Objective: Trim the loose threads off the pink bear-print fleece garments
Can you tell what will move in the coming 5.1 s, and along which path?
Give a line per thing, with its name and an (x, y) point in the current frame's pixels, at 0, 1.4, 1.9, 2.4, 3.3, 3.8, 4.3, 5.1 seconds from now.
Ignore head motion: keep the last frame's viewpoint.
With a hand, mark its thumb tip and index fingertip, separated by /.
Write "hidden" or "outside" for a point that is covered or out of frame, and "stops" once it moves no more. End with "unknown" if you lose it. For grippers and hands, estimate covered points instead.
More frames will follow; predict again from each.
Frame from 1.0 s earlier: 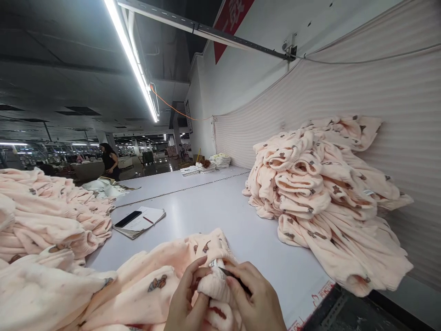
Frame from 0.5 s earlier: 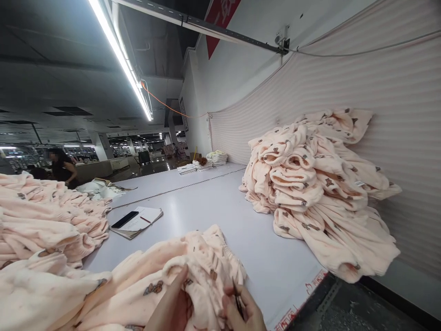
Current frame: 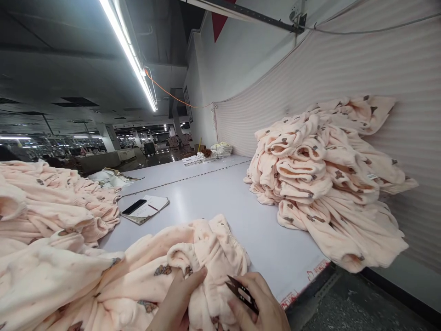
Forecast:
pink bear-print fleece garment: (183, 271) (189, 266) (194, 263) (187, 261) stops
black thread snips: (242, 293) (242, 248) (241, 252) (240, 258) (240, 275) (233, 275) (235, 261) (224, 266)
right hand: (233, 300)/(229, 285) (237, 244)/(237, 248) unknown

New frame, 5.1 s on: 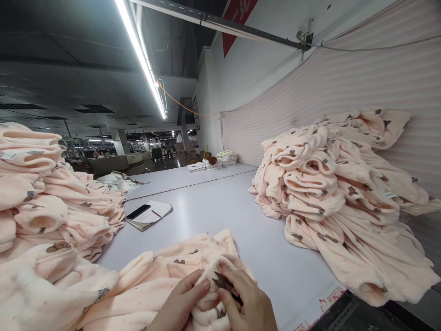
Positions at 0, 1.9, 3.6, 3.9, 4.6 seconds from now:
pink bear-print fleece garment: (186, 278) (180, 274) (175, 286) (185, 283) (170, 278)
black thread snips: (227, 286) (222, 278) (232, 299) (235, 242) (230, 253)
right hand: (224, 289)/(218, 269) (220, 280)/(211, 269) (226, 296)/(221, 292) (232, 239)/(233, 238) (212, 250)/(211, 239)

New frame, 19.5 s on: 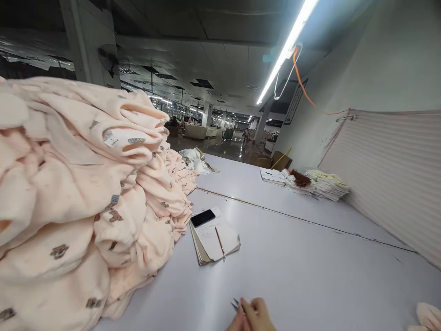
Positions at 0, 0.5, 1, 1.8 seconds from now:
black thread snips: hidden (195, 250) (202, 238) (202, 238)
red pen: (220, 242) (216, 232) (228, 226) (224, 227)

